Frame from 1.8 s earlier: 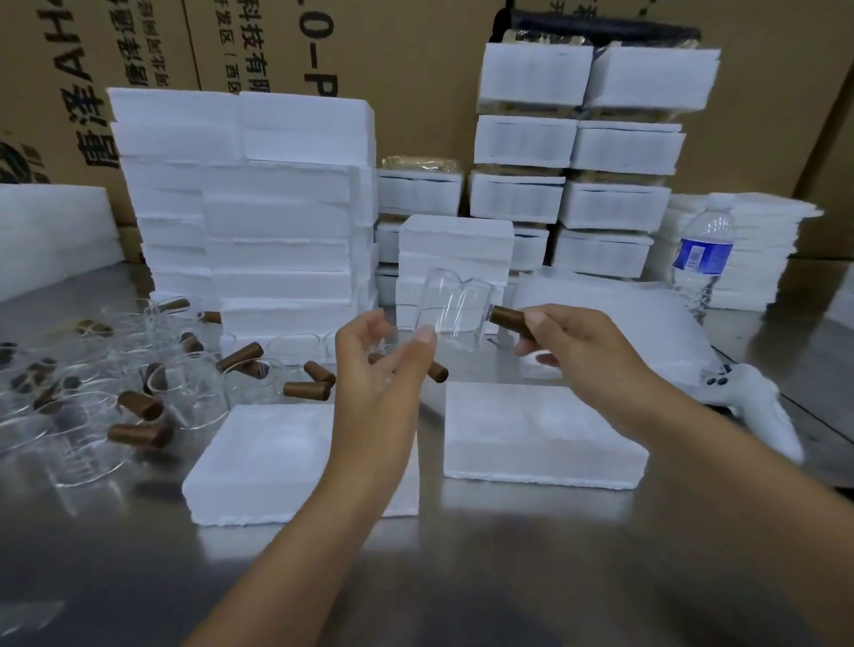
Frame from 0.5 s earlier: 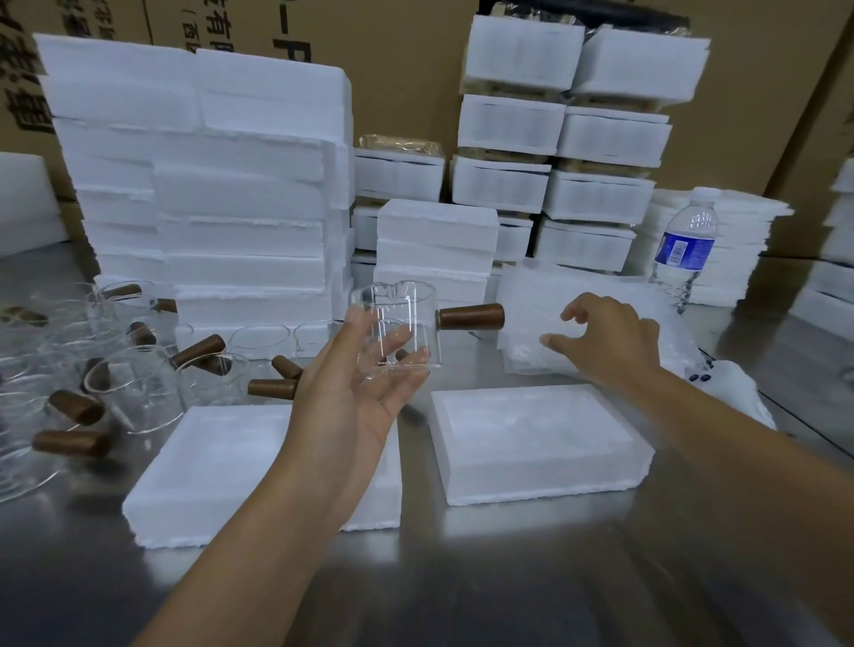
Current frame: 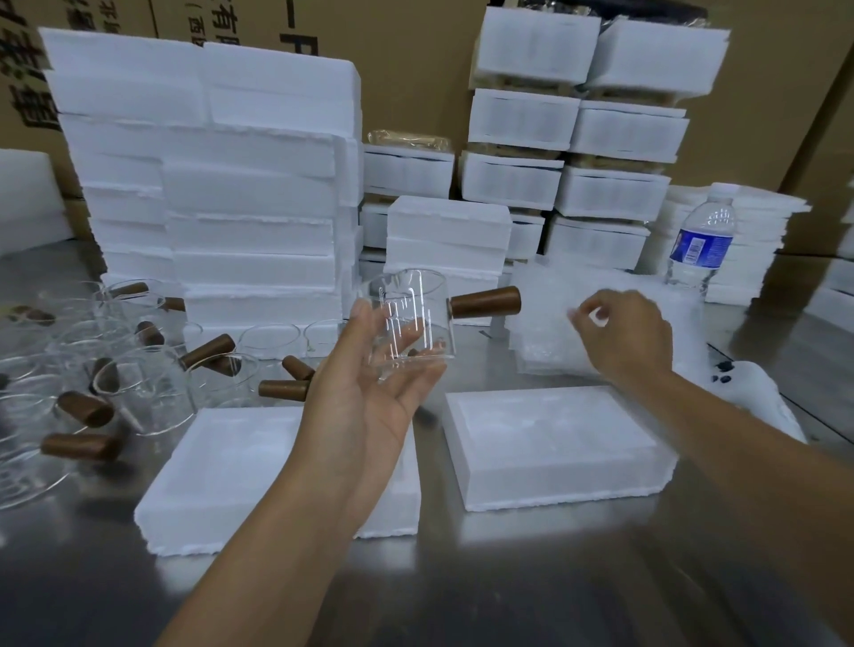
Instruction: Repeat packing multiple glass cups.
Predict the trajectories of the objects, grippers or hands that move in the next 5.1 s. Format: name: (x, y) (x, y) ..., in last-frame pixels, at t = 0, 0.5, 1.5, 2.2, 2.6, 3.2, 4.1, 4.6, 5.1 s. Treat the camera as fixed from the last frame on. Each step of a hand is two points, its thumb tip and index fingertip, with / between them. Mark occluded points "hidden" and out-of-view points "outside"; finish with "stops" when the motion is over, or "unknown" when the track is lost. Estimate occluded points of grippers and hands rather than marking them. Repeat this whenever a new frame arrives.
glass cup with wooden handle: (411, 317) (371, 278) (551, 299) (556, 297) (572, 294) (521, 333) (475, 336) (464, 345) (452, 355)
bubble wrap bag: (587, 320) (420, 423) (460, 419) (492, 431) (471, 387) (487, 390) (493, 366) (491, 391) (499, 402)
left hand: (367, 302)/(407, 300) (308, 270)/(379, 265) (526, 425)/(519, 376) (481, 415)/(477, 440) (436, 353)/(455, 367) (483, 390)/(483, 397) (512, 371)/(504, 330) (423, 348)/(407, 327) (467, 377)/(452, 351)
right hand: (573, 302)/(580, 312) (388, 454)/(412, 453) (588, 347)/(581, 336) (603, 343)/(593, 339) (614, 339)/(607, 340) (569, 366)/(560, 371) (530, 389)/(529, 400) unknown

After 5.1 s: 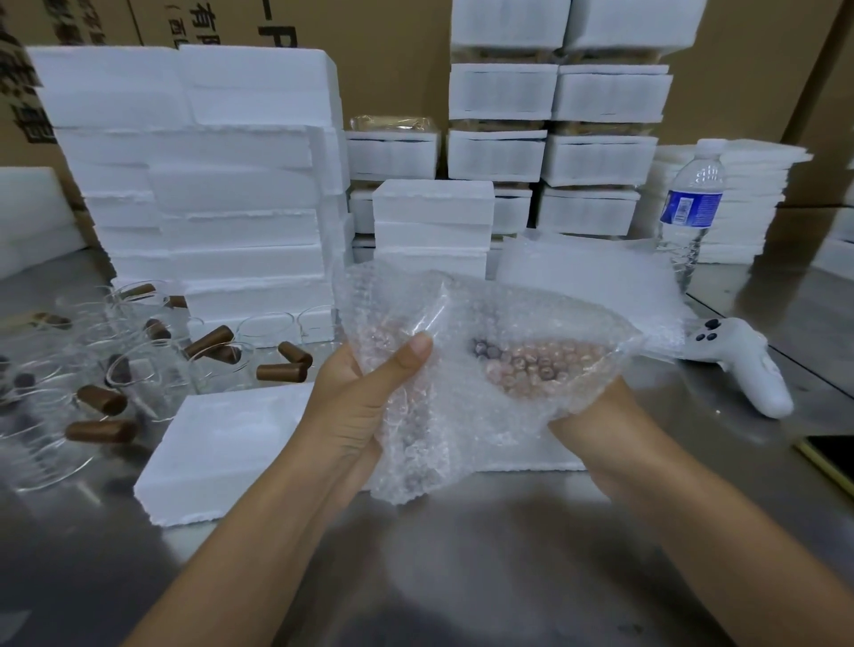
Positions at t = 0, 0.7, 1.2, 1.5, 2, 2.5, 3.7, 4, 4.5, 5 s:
glass cup with wooden handle: (420, 327) (359, 318) (403, 326) (434, 349) (416, 333) (383, 334) (412, 337) (433, 359) (458, 392) (451, 374)
bubble wrap bag: (467, 367) (406, 304) (484, 308) (516, 328) (506, 293) (439, 265) (501, 279) (490, 305) (513, 320) (470, 344)
left hand: (427, 344)/(424, 323) (347, 303)/(381, 293) (395, 314)/(441, 301) (427, 324)/(473, 316) (396, 310)/(436, 294) (354, 300)/(401, 280) (460, 363)/(429, 293) (481, 394)/(455, 343) (518, 434)/(486, 368) (502, 411)/(478, 345)
right hand: (488, 384)/(474, 362) (464, 393)/(464, 351) (566, 295)/(551, 297) (583, 285)/(574, 276) (607, 264)/(591, 260) (467, 359)/(461, 338) (497, 324)/(488, 360) (536, 308)/(508, 349) (497, 362)/(496, 348) (515, 325)/(485, 349)

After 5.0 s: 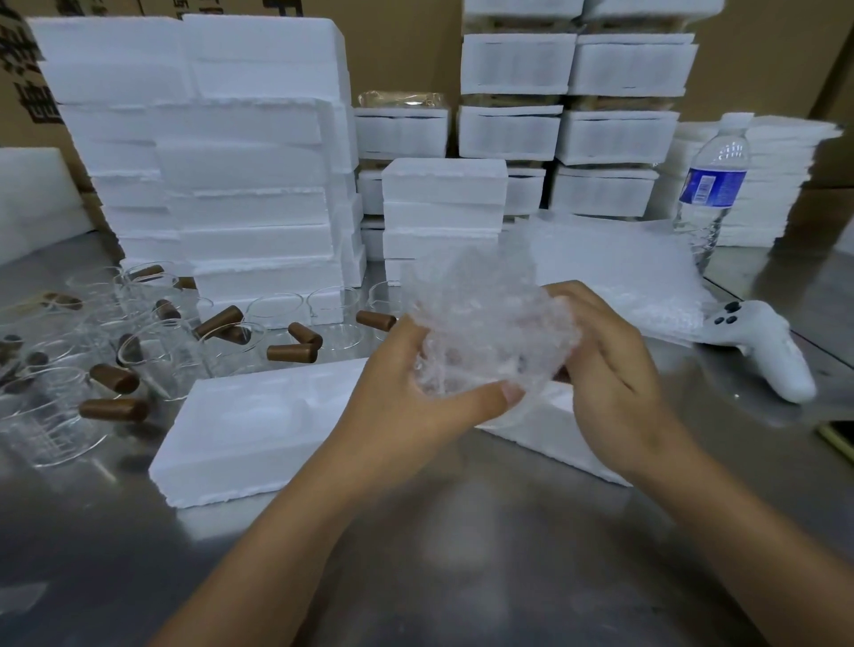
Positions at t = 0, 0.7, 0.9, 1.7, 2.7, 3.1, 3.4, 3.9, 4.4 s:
glass cup with wooden handle: (467, 354) (481, 371) (474, 368) (473, 370) (453, 332) (531, 292) (523, 310) (498, 341) (500, 354)
bubble wrap bag: (487, 323) (491, 354) (482, 359) (475, 364) (467, 328) (540, 292) (534, 310) (511, 339) (509, 351)
left hand: (520, 391)/(495, 323) (540, 429)/(508, 284) (530, 415)/(497, 292) (530, 418)/(476, 270) (493, 357)/(423, 248) (514, 399)/(511, 334) (490, 430)/(521, 402) (531, 413)/(511, 369) (533, 477)/(485, 307)
right hand: (535, 303)/(503, 327) (503, 350)/(498, 343) (511, 342)/(497, 383) (504, 330)/(485, 372) (539, 299)/(513, 312) (612, 263)/(591, 285) (603, 269)/(585, 296) (555, 312)/(534, 319) (562, 299)/(546, 318)

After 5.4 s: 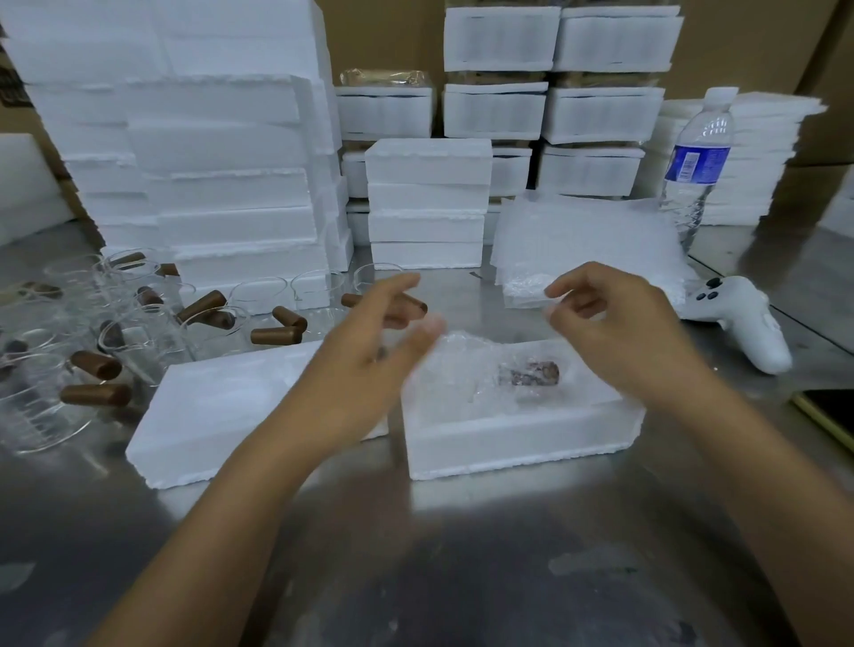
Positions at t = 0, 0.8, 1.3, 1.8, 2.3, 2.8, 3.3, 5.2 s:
white foam box base: (520, 416) (520, 416) (520, 416) (520, 416) (518, 441) (515, 442) (513, 442) hidden
white foam box lid: (247, 414) (219, 413) outside (578, 349) (557, 368) (548, 375) (544, 376) hidden
left hand: (450, 323)/(432, 269) (363, 331)/(352, 294) outside (391, 319)/(414, 270) (417, 317)/(420, 279) (420, 321)/(422, 295) (427, 333)/(430, 336) unknown
right hand: (550, 303)/(544, 295) (577, 344)/(586, 358) (652, 265)/(630, 275) (619, 280)/(587, 290) (604, 307)/(602, 325) (597, 313)/(587, 309) (614, 302)/(589, 328) unknown

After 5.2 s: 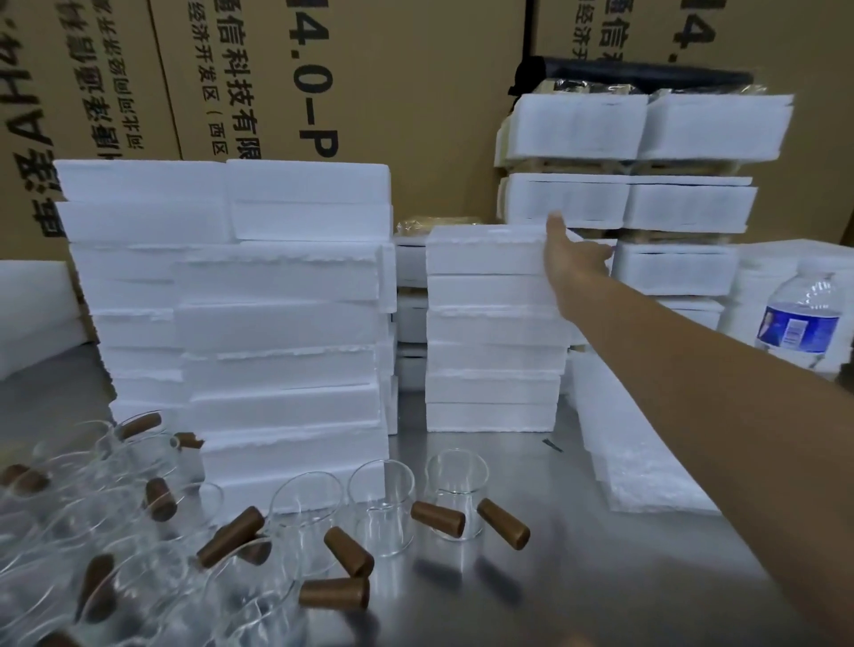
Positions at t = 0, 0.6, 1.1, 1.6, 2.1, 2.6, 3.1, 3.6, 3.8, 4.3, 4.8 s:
white foam box lid: (278, 273) hidden hidden hidden hidden (722, 619) outside (623, 644) outside outside outside
white foam box base: (278, 324) hidden hidden hidden hidden outside outside outside outside outside outside

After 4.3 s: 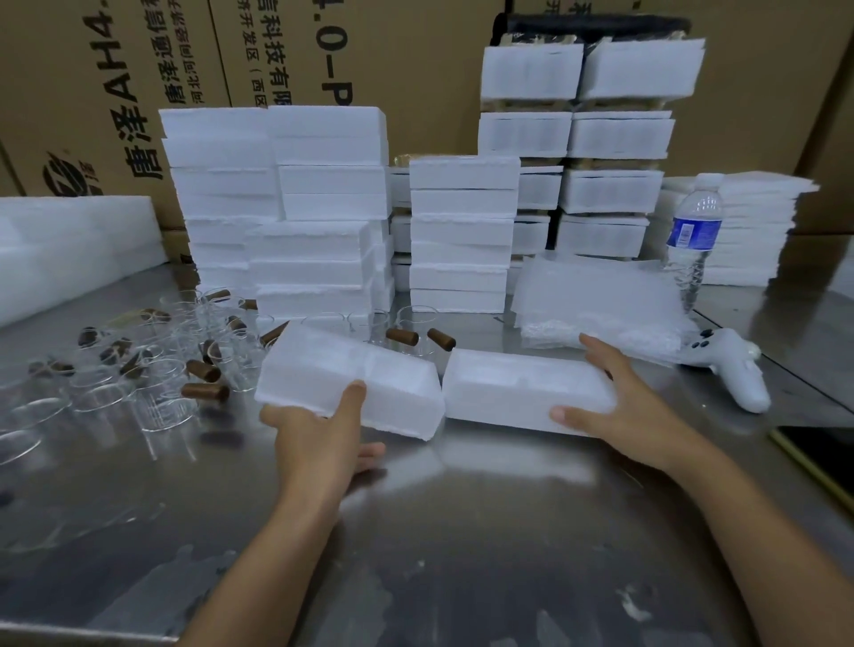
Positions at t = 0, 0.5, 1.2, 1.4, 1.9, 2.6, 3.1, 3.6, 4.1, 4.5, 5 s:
white foam box lid: (350, 379) (346, 403) (324, 395) stops
white foam box base: (528, 391) (527, 398) (511, 389) stops
glass cup with wooden handle: (415, 330) (415, 330) (415, 330) (415, 330) (415, 328) (413, 318) (414, 316) (416, 313) (379, 297) (358, 287) (448, 314)
bubble wrap bag: hidden hidden hidden hidden hidden hidden (586, 296) (583, 296) (466, 319) (443, 375) (456, 386)
left hand: (354, 380)/(314, 392) (313, 393)/(252, 415) (496, 402)/(488, 378) (499, 404)/(486, 391) (478, 372)/(483, 372) (404, 308)/(415, 314) (402, 306)/(412, 306) (401, 305)/(419, 304) (353, 291)/(391, 292) (335, 282)/(374, 281) (448, 324)/(433, 286)
right hand: (547, 410)/(574, 331) (574, 360)/(582, 335) (555, 352)/(558, 334) (507, 345)/(507, 331) (436, 333)/(450, 346) (466, 301)/(454, 323) (578, 308)/(587, 295) (574, 324)/(581, 329) (483, 311)/(487, 321) (449, 381)/(450, 363) (490, 341)/(486, 331)

